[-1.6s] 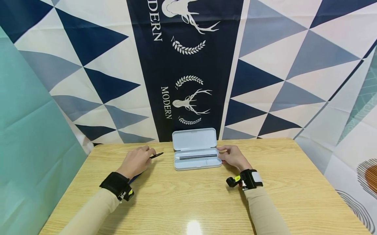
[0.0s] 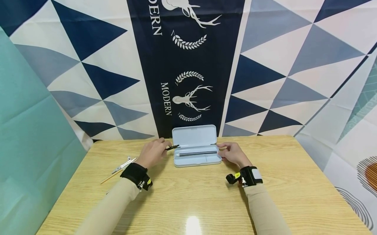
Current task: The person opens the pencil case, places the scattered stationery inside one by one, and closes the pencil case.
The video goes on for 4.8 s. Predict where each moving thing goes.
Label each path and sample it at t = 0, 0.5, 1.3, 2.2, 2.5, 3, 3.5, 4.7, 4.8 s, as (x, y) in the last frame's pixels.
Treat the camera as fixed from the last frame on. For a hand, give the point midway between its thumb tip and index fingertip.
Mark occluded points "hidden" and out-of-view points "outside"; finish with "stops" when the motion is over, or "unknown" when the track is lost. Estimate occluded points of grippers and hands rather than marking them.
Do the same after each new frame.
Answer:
black pen: (168, 149) (175, 148) (184, 148) (194, 148) (197, 149) (199, 150) (198, 151) stops
left hand: (174, 147) (182, 148) (190, 147) (201, 147) (204, 148) (206, 148) (205, 149) (207, 148) (208, 147)

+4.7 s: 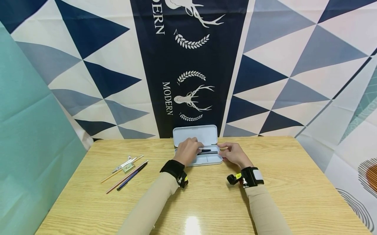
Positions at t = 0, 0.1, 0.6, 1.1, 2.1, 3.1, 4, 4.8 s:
left hand: (208, 148) (208, 147) (207, 148) (203, 150) (189, 151) (168, 151) (149, 151) (131, 155)

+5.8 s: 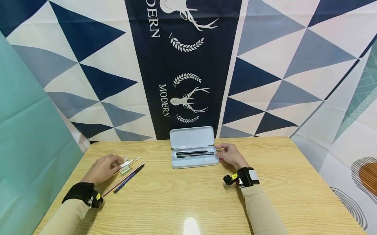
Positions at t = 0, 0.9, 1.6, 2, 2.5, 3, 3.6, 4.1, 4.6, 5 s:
white drawing compass: (123, 166) (123, 165) (122, 165) (123, 165) (121, 163) (120, 159) (121, 155) (128, 155) (134, 156) (140, 158)
left hand: (128, 165) (128, 167) (128, 166) (128, 167) (126, 165) (125, 161) (126, 157) (133, 157) (140, 158) (146, 159)

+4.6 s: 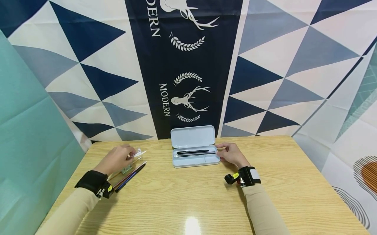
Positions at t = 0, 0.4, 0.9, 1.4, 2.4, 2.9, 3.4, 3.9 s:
white drawing compass: (135, 155) (141, 157) (148, 160) (150, 161) (160, 161) (167, 161) (175, 159) (182, 159)
left hand: (141, 157) (147, 158) (153, 161) (155, 162) (165, 162) (172, 161) (180, 159) (187, 159)

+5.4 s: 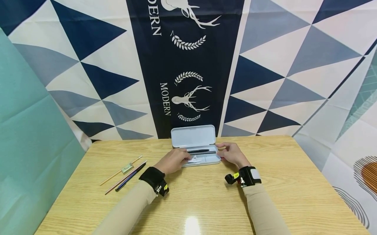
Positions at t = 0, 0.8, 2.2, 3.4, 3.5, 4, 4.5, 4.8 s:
left hand: (195, 161) (195, 161) (194, 158) (179, 156) (178, 156) (167, 156) (158, 158) (153, 158)

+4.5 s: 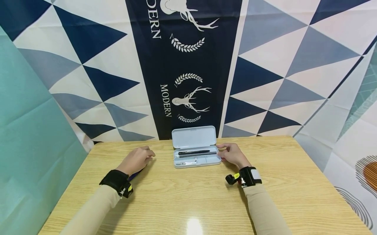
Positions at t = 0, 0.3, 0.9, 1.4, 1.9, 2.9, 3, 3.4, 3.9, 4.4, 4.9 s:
yellow pencil: (118, 172) (118, 172) (118, 172) (118, 172) (118, 172) (124, 171) (125, 171) (125, 170) (124, 170) (122, 166) (124, 162)
left hand: (159, 159) (154, 159) (144, 161) (138, 163) (134, 165) (130, 172) (129, 173) (129, 173) (128, 173) (128, 167) (129, 164)

